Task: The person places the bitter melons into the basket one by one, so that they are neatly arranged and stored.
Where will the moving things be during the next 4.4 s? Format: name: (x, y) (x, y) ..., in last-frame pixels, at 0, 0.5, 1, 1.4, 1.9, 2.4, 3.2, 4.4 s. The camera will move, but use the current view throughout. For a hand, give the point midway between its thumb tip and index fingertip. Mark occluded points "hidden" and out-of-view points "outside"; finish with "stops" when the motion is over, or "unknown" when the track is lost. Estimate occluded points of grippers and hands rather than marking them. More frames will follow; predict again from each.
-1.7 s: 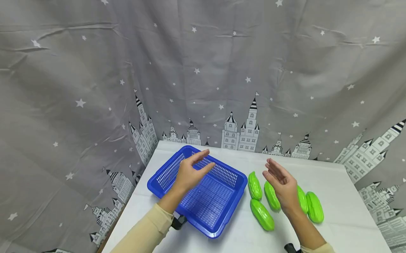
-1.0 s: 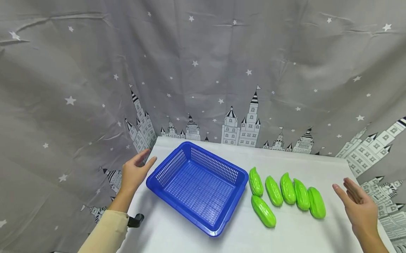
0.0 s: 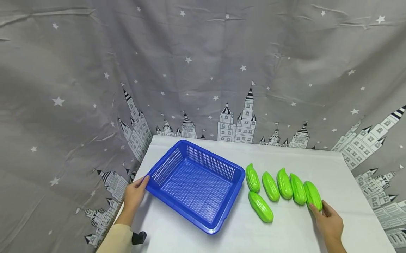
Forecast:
green bitter melon: (313, 196) (318, 194) (334, 170) (303, 154) (238, 145) (197, 158) (173, 185) (173, 192)
right hand: (310, 201) (316, 199) (332, 175) (302, 159) (238, 148) (198, 160) (171, 187) (170, 190)

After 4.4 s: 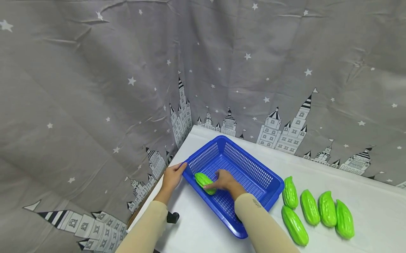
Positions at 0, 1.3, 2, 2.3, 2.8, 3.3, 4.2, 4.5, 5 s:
green bitter melon: (344, 220) (344, 220) (344, 220) (344, 220) (344, 220) (345, 215) (353, 208) (363, 201) (339, 181)
right hand: (203, 181) (256, 145) (330, 172) (338, 177) (348, 209) (338, 213) (346, 207) (357, 200) (332, 181)

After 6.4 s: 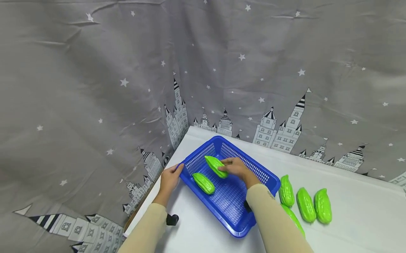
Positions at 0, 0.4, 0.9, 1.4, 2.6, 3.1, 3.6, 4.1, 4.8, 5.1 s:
green bitter melon: (216, 167) (210, 174) stops
green bitter melon: (323, 207) (323, 207) (323, 207) (323, 207) (323, 207) (323, 207) (323, 207) (324, 205) (330, 200) (337, 196)
right hand: (211, 165) (206, 172) (204, 175) (204, 169) (267, 143) (299, 154) (319, 182) (317, 197) (323, 196) (328, 190)

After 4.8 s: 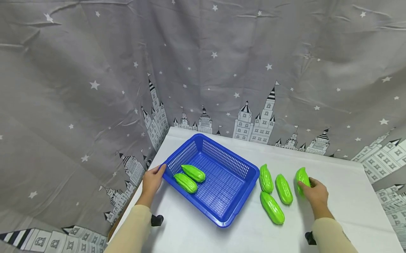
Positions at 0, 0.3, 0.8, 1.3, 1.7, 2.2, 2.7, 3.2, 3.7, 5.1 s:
green bitter melon: (303, 182) (307, 178) (287, 155) (257, 149) (235, 149) (208, 156) (203, 165) stops
right hand: (297, 180) (301, 174) (280, 152) (249, 146) (227, 147) (202, 154) (196, 164) (193, 164) (193, 159) (264, 137)

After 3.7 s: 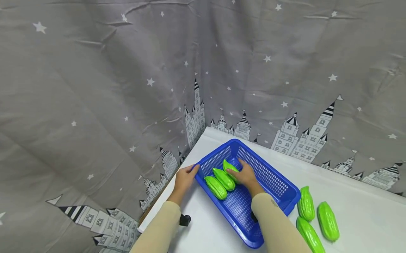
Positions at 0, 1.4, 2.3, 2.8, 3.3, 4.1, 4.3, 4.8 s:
green bitter melon: (328, 221) (328, 221) (328, 221) (330, 221) (328, 201) (323, 167) (300, 161) (257, 156)
right hand: (226, 164) (312, 156) (332, 211) (318, 216) unknown

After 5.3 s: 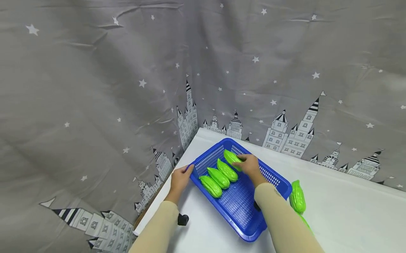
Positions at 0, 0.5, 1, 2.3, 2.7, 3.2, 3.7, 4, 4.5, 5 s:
green bitter melon: (297, 197) (297, 197) (297, 197) (297, 197) (297, 197) (297, 197) (298, 194) (302, 189) (311, 173) (277, 163)
right hand: (227, 159) (226, 162) (226, 161) (299, 155) (304, 171) (296, 194) (290, 198) (295, 193) (302, 178) (271, 168)

